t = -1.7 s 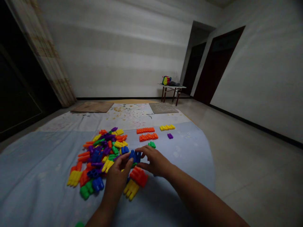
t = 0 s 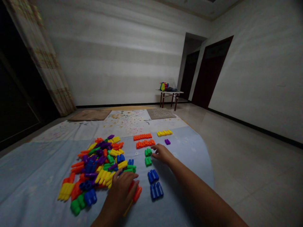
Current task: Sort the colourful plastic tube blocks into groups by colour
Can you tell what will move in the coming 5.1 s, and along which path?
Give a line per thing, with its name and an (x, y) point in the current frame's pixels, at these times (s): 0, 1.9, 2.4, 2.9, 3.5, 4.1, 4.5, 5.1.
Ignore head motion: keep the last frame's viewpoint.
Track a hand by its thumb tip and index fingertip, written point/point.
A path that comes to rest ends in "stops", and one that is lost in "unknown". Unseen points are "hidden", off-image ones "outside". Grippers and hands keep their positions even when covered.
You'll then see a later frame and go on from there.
left hand: (137, 183)/(139, 178) (136, 144)/(135, 145) (129, 146)/(131, 144) (137, 174)/(140, 169) (139, 179)/(141, 174) (139, 193)/(137, 189) (137, 193)/(135, 190) (115, 169)/(115, 170)
right hand: (153, 155)/(150, 148) (153, 145)/(152, 143) (154, 146)/(154, 144) (149, 166)/(147, 160) (152, 181)/(151, 171) (160, 202)/(156, 184) (157, 190)/(154, 176) (135, 170)/(132, 164)

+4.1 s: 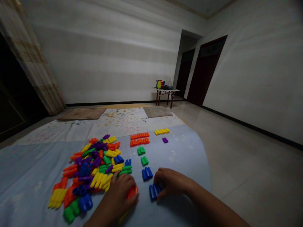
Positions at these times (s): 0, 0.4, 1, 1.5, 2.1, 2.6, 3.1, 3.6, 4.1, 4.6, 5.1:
green two-tube block: (127, 169) (127, 169) (127, 169) (130, 163) (153, 156) (151, 159) (149, 159) stops
green two-tube block: (125, 173) (125, 173) (125, 173) (125, 173) (125, 173) (125, 173) (125, 173) (125, 173) (134, 161) (155, 157) (154, 159)
left hand: (137, 195)/(136, 191) (136, 195)/(134, 192) (112, 172)/(112, 172) (110, 171)/(111, 173) (111, 171)/(111, 173) (111, 171)/(111, 173) (110, 172)/(110, 174) (110, 171)/(110, 174) (110, 171)/(110, 172) (84, 167)/(83, 162) (65, 177)/(64, 176)
right hand: (160, 202)/(155, 184) (157, 191)/(153, 176) (133, 171)/(129, 165) (135, 160)/(131, 160) (154, 152)/(150, 153) (153, 163)/(148, 154) (148, 167)/(144, 156) (140, 166)/(137, 157) (135, 165)/(133, 161) (157, 158)/(157, 156) (155, 163)/(154, 158)

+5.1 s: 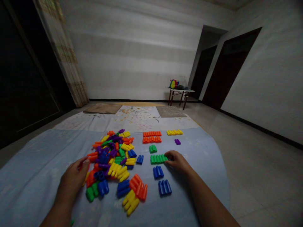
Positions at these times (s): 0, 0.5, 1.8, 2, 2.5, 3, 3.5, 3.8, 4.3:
orange tube block: (142, 191) (142, 191) (141, 190) (142, 189) (170, 149) (173, 152) (165, 138) stops
left hand: (89, 160)/(88, 159) (85, 162)/(86, 162) (89, 155)/(88, 151) (88, 159)/(89, 156) (82, 162)/(84, 159) stops
right hand: (167, 162)/(165, 157) (152, 168)/(150, 163) (141, 200)/(137, 181) (141, 202)/(137, 189) (169, 151)/(170, 147) (175, 156)/(173, 150) (165, 141)/(165, 138) (165, 141)/(164, 137) (133, 168)/(130, 158)

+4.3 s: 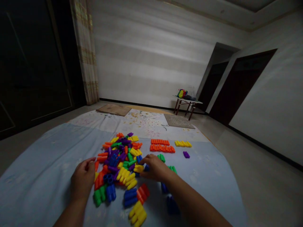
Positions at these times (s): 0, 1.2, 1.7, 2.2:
yellow two-tube block: (139, 168) (179, 161) (179, 143) (177, 142)
right hand: (141, 176)/(139, 165) (181, 164)/(182, 162) (181, 141)/(182, 141) (178, 142)/(178, 141)

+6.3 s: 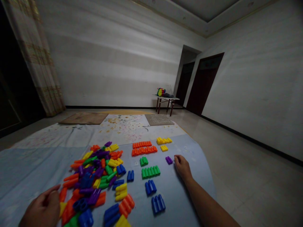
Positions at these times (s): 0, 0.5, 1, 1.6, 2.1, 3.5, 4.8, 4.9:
blue two-tube block: hidden hidden hidden hidden hidden (118, 182) (156, 173) (160, 175)
right hand: (176, 158)/(174, 157) (176, 158)/(174, 159) (174, 159)/(173, 162) (176, 161)/(174, 164) (175, 161)/(174, 164) (175, 159)/(174, 163) (159, 177)/(153, 164) (164, 180)/(157, 167)

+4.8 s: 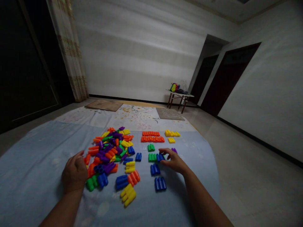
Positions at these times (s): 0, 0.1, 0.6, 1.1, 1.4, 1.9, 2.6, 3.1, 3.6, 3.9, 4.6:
blue two-tube block: (160, 158) (165, 160) (164, 168) stops
blue two-tube block: (122, 182) (122, 182) (122, 182) (122, 182) (122, 182) (113, 187) (171, 167) (169, 168) (169, 168) hidden hidden
small blue two-tube block: (138, 157) (138, 157) (138, 157) (138, 157) (138, 157) (138, 157) (138, 157) (138, 157) (138, 157) (138, 157) (167, 174)
right hand: (163, 162)/(159, 150) (167, 165)/(163, 154) (167, 174)/(162, 161) (160, 162)/(157, 157) (120, 184)/(125, 176) (107, 199)/(115, 182) (177, 172)/(168, 161) (167, 160)/(165, 152) (162, 157)/(160, 151) (144, 160)/(142, 152) (173, 184)/(162, 170)

